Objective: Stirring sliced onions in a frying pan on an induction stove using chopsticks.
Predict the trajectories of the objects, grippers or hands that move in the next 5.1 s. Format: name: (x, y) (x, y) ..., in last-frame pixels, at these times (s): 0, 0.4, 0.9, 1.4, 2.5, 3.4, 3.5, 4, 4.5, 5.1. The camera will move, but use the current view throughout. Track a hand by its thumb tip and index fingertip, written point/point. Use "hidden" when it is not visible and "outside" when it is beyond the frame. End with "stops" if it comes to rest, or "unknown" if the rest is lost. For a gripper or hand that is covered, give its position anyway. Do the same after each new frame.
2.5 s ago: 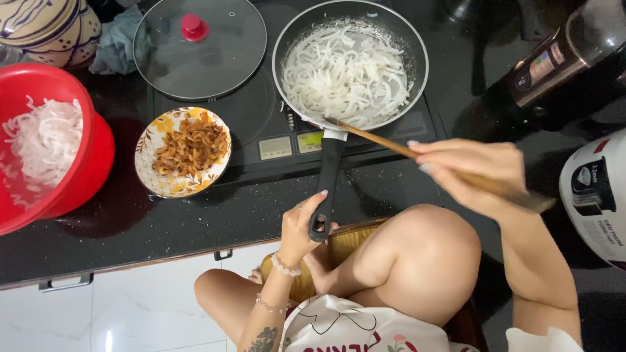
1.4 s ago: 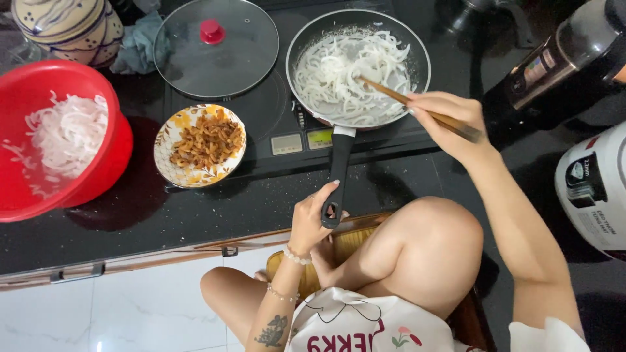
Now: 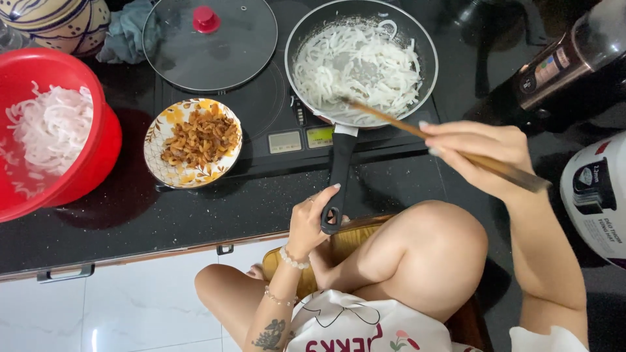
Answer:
pair of long wooden chopsticks: (445, 144) (372, 94) (508, 103) (402, 101) (406, 81) (396, 97) (418, 117) (420, 107) (415, 140) (377, 130)
left hand: (345, 214)/(337, 188) (345, 213)/(337, 189) (340, 210)/(336, 189) (343, 212)/(333, 185) (327, 207)/(333, 189) (341, 213)/(330, 187) stops
right hand: (436, 147)/(428, 147) (370, 106)/(361, 102) (495, 95)/(495, 93) (401, 101)/(393, 103) (401, 87)/(396, 82) (397, 95)/(391, 101) (412, 115)/(405, 122) (414, 107)/(408, 110) (410, 137)/(395, 144) (368, 126)/(357, 129)

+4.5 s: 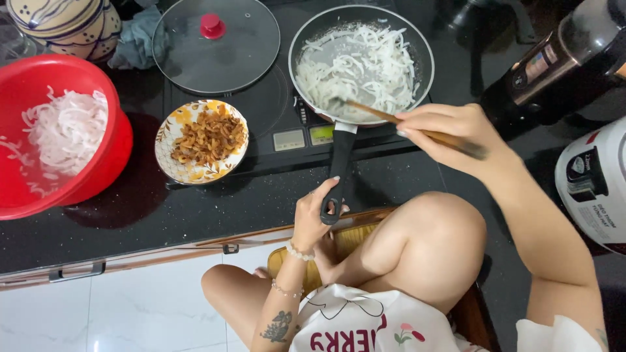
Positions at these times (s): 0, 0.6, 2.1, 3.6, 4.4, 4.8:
pair of long wooden chopsticks: (414, 126) (378, 118) (405, 136) (471, 145) (410, 52) (484, 119)
right hand: (409, 124)/(395, 131) (370, 115)/(359, 117) (399, 136)/(390, 139) (457, 146)/(452, 145) (403, 52)/(399, 49) (468, 121)/(464, 120)

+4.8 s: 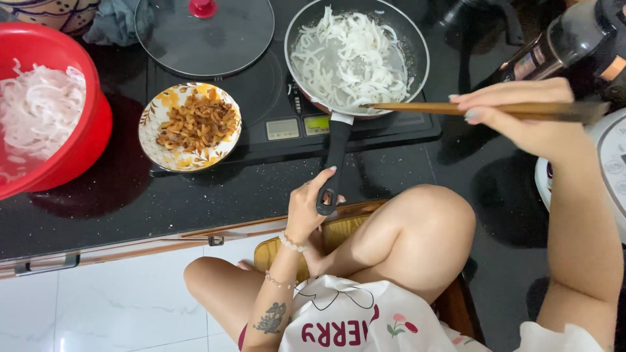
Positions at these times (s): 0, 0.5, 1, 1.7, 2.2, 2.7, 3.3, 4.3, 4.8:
pair of long wooden chopsticks: (481, 110) (425, 66) (491, 88) (433, 50) (418, 95) (405, 100) (429, 113) (415, 106) (446, 78)
left hand: (342, 194)/(333, 171) (339, 193)/(332, 172) (331, 190)/(331, 171) (323, 189)/(330, 170) (336, 192)/(326, 167) (337, 193)/(326, 165) (329, 187)/(328, 169) (337, 193)/(326, 166) (337, 193)/(326, 166)
right hand: (467, 111)/(462, 111) (415, 69)/(412, 67) (473, 87)/(471, 88) (425, 44)/(421, 43) (417, 98)/(408, 103) (398, 102)/(390, 104) (425, 108)/(419, 111) (415, 98)/(408, 102) (448, 73)/(444, 72)

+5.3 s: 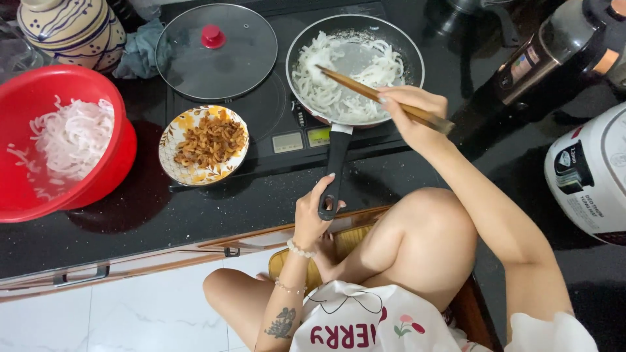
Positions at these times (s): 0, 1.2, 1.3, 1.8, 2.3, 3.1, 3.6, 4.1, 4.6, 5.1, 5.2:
pair of long wooden chopsticks: (384, 98) (413, 89) (407, 90) (447, 108) (436, 115) (434, 98) (407, 105) (402, 118) (387, 114) (429, 94) (420, 98)
right hand: (383, 95)/(378, 98) (416, 78)/(406, 77) (412, 80)/(405, 78) (449, 98)/(448, 96) (439, 101)/(433, 103) (438, 90)/(432, 91) (410, 101)/(405, 103) (401, 113)/(397, 117) (384, 114)/(380, 117) (431, 88)/(425, 90) (421, 96)/(415, 98)

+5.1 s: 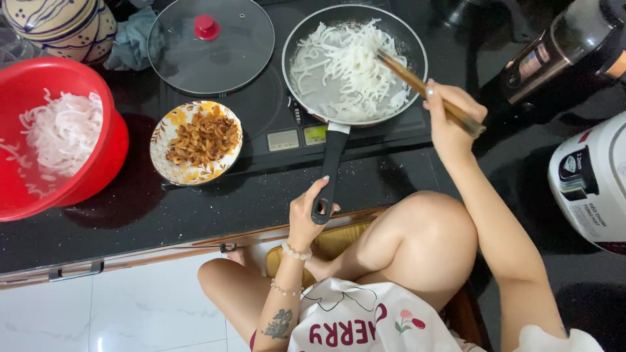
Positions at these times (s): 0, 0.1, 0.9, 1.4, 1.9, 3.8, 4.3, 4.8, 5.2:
pair of long wooden chopsticks: (430, 93) (421, 97) (422, 99) (435, 93) (417, 97) (427, 96) (412, 105) (432, 107) (440, 116)
left hand: (338, 202)/(327, 178) (337, 202)/(326, 178) (339, 202)/(327, 178) (340, 202)/(327, 178) (339, 201)/(327, 177) (304, 272)/(307, 238) unknown
right hand: (432, 87)/(426, 88) (422, 95)/(416, 97) (421, 96)/(415, 99) (439, 87)/(431, 87) (414, 96)/(411, 95) (431, 95)/(427, 92) (411, 106)/(406, 109) (431, 106)/(425, 106) (437, 111)/(434, 108)

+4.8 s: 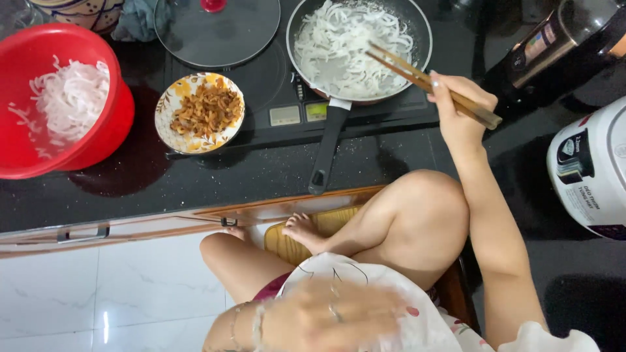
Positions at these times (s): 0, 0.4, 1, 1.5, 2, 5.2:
pair of long wooden chopsticks: (432, 86) (441, 95) (443, 83) (401, 98) (432, 52) (437, 45)
right hand: (432, 84)/(426, 85) (437, 90)/(434, 87) (441, 76)/(437, 79) (400, 96)/(398, 100) (432, 40)/(428, 38) (432, 38)/(423, 39)

